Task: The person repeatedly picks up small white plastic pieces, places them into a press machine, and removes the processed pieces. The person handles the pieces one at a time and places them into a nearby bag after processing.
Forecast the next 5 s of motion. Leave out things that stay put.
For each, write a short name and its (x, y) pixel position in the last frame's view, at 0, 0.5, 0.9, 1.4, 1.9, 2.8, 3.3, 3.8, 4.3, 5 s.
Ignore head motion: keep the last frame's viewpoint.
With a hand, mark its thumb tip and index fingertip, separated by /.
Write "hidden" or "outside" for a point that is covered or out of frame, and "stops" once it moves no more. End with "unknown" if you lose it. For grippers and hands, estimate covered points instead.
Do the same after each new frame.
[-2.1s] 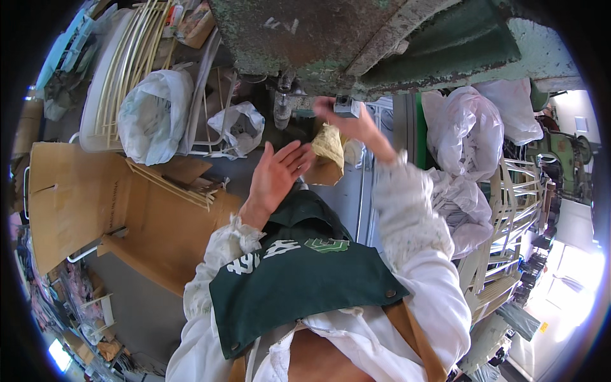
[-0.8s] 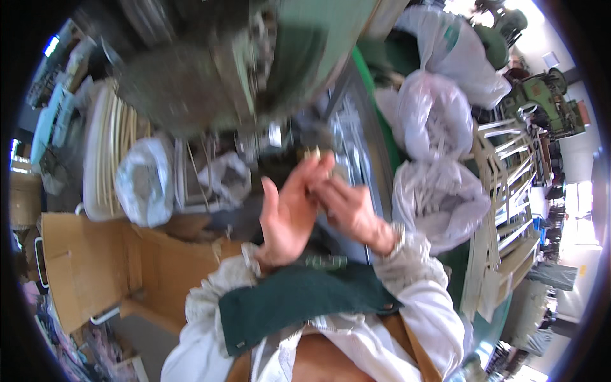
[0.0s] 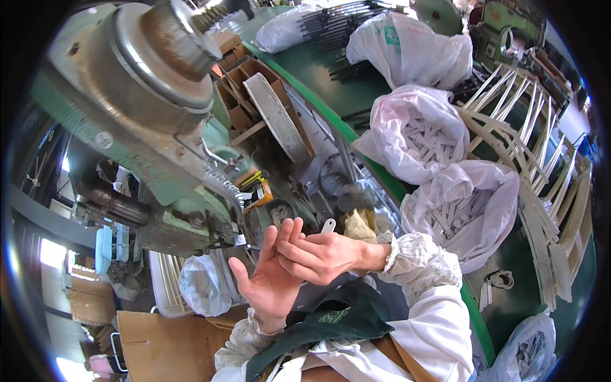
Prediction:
small metal rivets: hidden (278, 233) (274, 214) hidden hidden hidden hidden hidden hidden hidden
flat white strip with holes: (328, 226) (302, 237) (298, 220) hidden hidden hidden (299, 274) (265, 252) (262, 247) (263, 244)
bunch of white strips: hidden hidden hidden hidden hidden hidden (203, 281) (240, 277) (257, 283) (274, 290)
left hand: (228, 261)/(274, 225) (233, 254)/(266, 219) (242, 263)/(272, 236) (226, 283)/(242, 260) (205, 295)/(206, 295) (216, 269)/(213, 272) (201, 278)/(204, 278) (231, 273)/(242, 269) (248, 274)/(264, 269) (275, 289)/(287, 288)
right hand: (301, 263)/(288, 253) (285, 237)/(277, 229) (275, 212)/(274, 222) unknown

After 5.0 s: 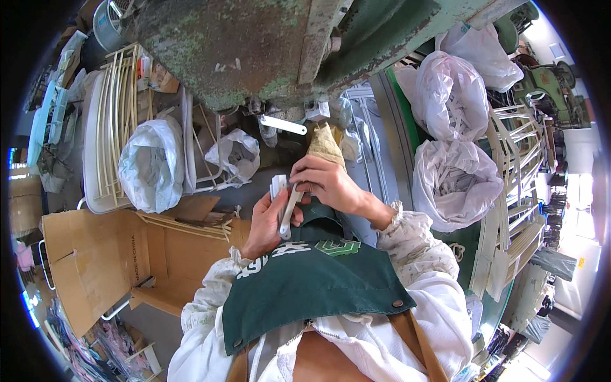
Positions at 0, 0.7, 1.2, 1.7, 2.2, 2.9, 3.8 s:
flat white strip with holes: (284, 125) (284, 125) (284, 125) (284, 125) (285, 126) (280, 134) (440, 130)
bunch of white strips: (278, 191) (268, 227) (230, 157) (229, 146) (239, 139) (232, 138) (248, 201)
flat white strip with holes: (290, 209) (289, 226) (254, 153) (252, 141) (259, 137) (257, 132) (433, 111)
left hand: (283, 191)/(295, 191) (283, 230)/(284, 220) (253, 152)/(250, 142) (251, 140)/(249, 133) (257, 140)/(261, 149) (252, 139)/(254, 148) (247, 193)/(258, 187)
right hand: (306, 188)/(296, 181) (292, 103)/(293, 101) (285, 105)/(281, 106) (281, 116)/(280, 112) (282, 114)/(281, 107) (284, 139)/(286, 152) (437, 131)/(427, 133)

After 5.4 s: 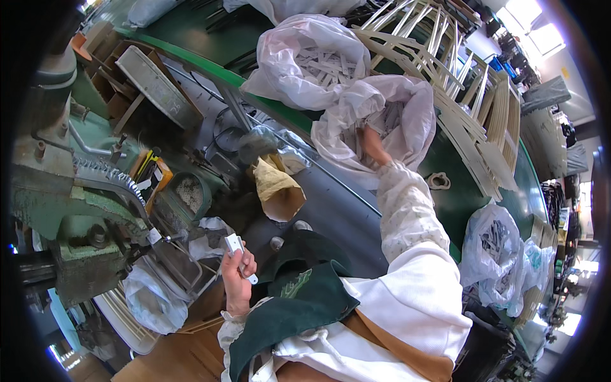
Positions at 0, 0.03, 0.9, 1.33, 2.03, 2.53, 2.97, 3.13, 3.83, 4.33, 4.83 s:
bunch of white strips: (239, 255) (238, 255) (212, 268) (172, 254) (192, 268) (192, 279) (197, 280) (197, 286) (171, 287) (171, 270) (166, 274)
small stack of white strips: hidden hidden (200, 220) (186, 228) hidden hidden hidden (181, 224) (192, 225) (193, 226) (194, 231)
flat white strip with holes: hidden hidden (183, 236) (176, 242) (177, 252) (177, 252) (177, 252) (177, 252) (177, 252) (181, 246) (175, 250)
flat white strip with holes: hidden hidden hidden hidden hidden (176, 263) (178, 263) (186, 269) (169, 259) (174, 248) (171, 252)
left hand: (237, 251)/(243, 244) (235, 252)/(241, 245) (203, 252)/(210, 260) (170, 238)/(175, 244) (183, 267)/(183, 252) (176, 270)/(172, 257) (181, 267)/(182, 258) (187, 271)/(190, 264) (172, 272)/(178, 269) (175, 257)/(177, 254) (172, 259)/(172, 254)
right hand: (354, 129)/(357, 131) (360, 128)/(362, 131) (192, 231)/(201, 232) (180, 240)/(190, 245) (203, 195)/(196, 186) (196, 198)/(190, 188) (168, 234)/(170, 226) (175, 248)/(174, 238) (183, 241)/(187, 233) (188, 239)/(197, 242) (189, 246)/(201, 248)

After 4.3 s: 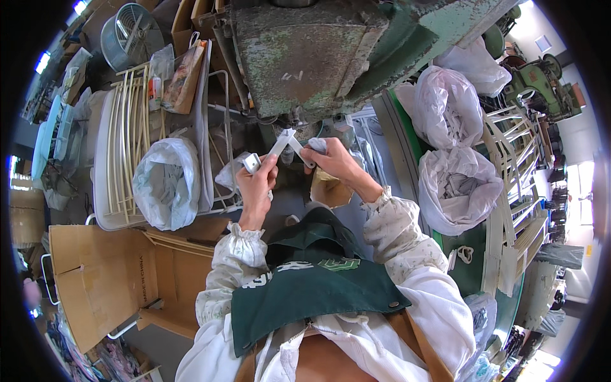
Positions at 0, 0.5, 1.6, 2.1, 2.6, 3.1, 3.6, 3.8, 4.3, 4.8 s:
bunch of white strips: (253, 164) (246, 163) (232, 191) (257, 186) (272, 193) (270, 191) (261, 189) (270, 178) (276, 166) (266, 248)
small stack of white strips: (317, 145) (320, 149) (328, 165) (329, 137) (317, 133) hidden hidden hidden hidden (320, 213)
flat white strip with holes: hidden hidden hidden (316, 140) (297, 138) (298, 149) stops
flat white strip with holes: hidden hidden hidden hidden (269, 159) (269, 162) (259, 161) (271, 152) (278, 149) (277, 154)
left hand: (273, 156)/(274, 156) (270, 156)/(270, 152) (231, 181)/(235, 177) (251, 173)/(262, 168) (267, 159)/(278, 163) (264, 165)/(277, 166) (259, 169)/(267, 177) (272, 160)/(278, 168) (279, 149)/(286, 159) (258, 230)/(263, 233)
right hand: (302, 152)/(306, 160) (304, 157)/(311, 168) (323, 167)/(321, 165) (321, 141)/(316, 132) (300, 138)/(306, 135) (300, 125)/(299, 120) (298, 132)/(294, 122) (301, 134)/(291, 126) (311, 133)/(310, 133) (312, 217)/(313, 219)

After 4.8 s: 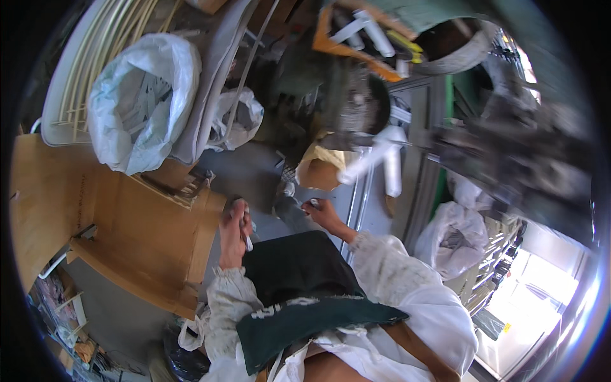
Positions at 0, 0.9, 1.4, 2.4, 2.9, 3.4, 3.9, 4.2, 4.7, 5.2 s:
bunch of white strips: (244, 230) (239, 205) (258, 218) (291, 205) (307, 157) (311, 158) (311, 154) (283, 203) (304, 204) (310, 198)
small stack of white strips: (314, 202) (312, 195) (311, 191) (394, 167) (400, 158) (398, 166) (411, 169) hidden hidden hidden
flat white strip with holes: (392, 167) (392, 167) (392, 167) (393, 164) (395, 159) (393, 161) (406, 165) (469, 187) hidden hidden
flat white strip with holes: (364, 162) (364, 162) (364, 162) (364, 162) (371, 146) (371, 154) (374, 157) (467, 161) hidden hidden
flat white strip with holes: hidden (280, 155) (295, 169) hidden hidden hidden hidden hidden hidden hidden
flat white strip with holes: hidden hidden hidden hidden hidden hidden hidden hidden (413, 163) (367, 138)
left hand: (241, 204)/(245, 209) (238, 208)/(241, 206) (266, 214)/(271, 211) (296, 180)/(303, 192) (342, 140)/(335, 142) (341, 147)/(330, 156) (348, 145)/(332, 152) (295, 172)/(307, 173) (332, 157)/(335, 164) (316, 144)/(330, 150)
right hand: (303, 204)/(303, 205) (268, 163)/(269, 165) (304, 185)/(303, 189) (381, 167)/(375, 163) (381, 164)/(375, 173) (381, 164)/(375, 175) (395, 166)/(384, 176) (464, 186)/(451, 183) (413, 167)/(401, 167) (391, 144)/(381, 150)

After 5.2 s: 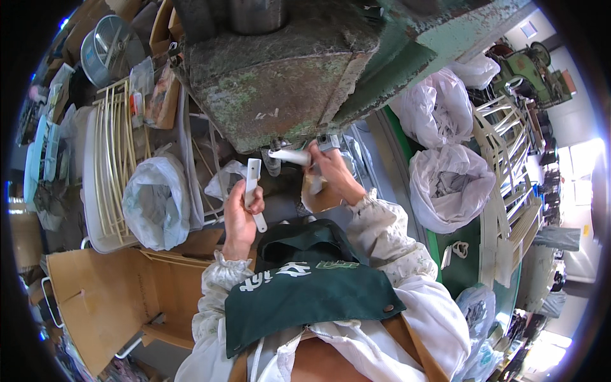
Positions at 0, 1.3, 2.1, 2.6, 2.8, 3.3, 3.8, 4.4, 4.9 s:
bunch of white strips: (257, 212) (255, 185) (260, 209) (264, 199) (266, 205) (243, 180) (252, 215) (285, 248) (267, 215)
flat white strip with holes: (290, 156) (288, 145) (281, 148) (288, 163) (291, 168) (287, 164) (353, 133) hidden hidden
flat white strip with holes: (252, 181) (258, 158) (254, 173) (262, 165) (267, 170) (264, 165) (344, 116) hidden hidden
flat white strip with holes: hidden hidden hidden hidden hidden hidden hidden (293, 174) (284, 164)
left hand: (241, 182)/(254, 180) (259, 149)/(260, 149) (251, 177)/(254, 174) (262, 161)/(263, 161) (266, 168)/(268, 165) (259, 171)/(261, 172) (246, 201)/(257, 184) (289, 242)/(294, 235) (258, 208)/(274, 192)
right hand: (310, 148)/(306, 157) (289, 138)/(287, 131) (271, 148)/(270, 140) (287, 159)/(289, 154) (291, 162)/(295, 159) (293, 169)/(295, 179) (357, 144)/(350, 148) (289, 166)/(289, 152) (289, 147)/(290, 148)

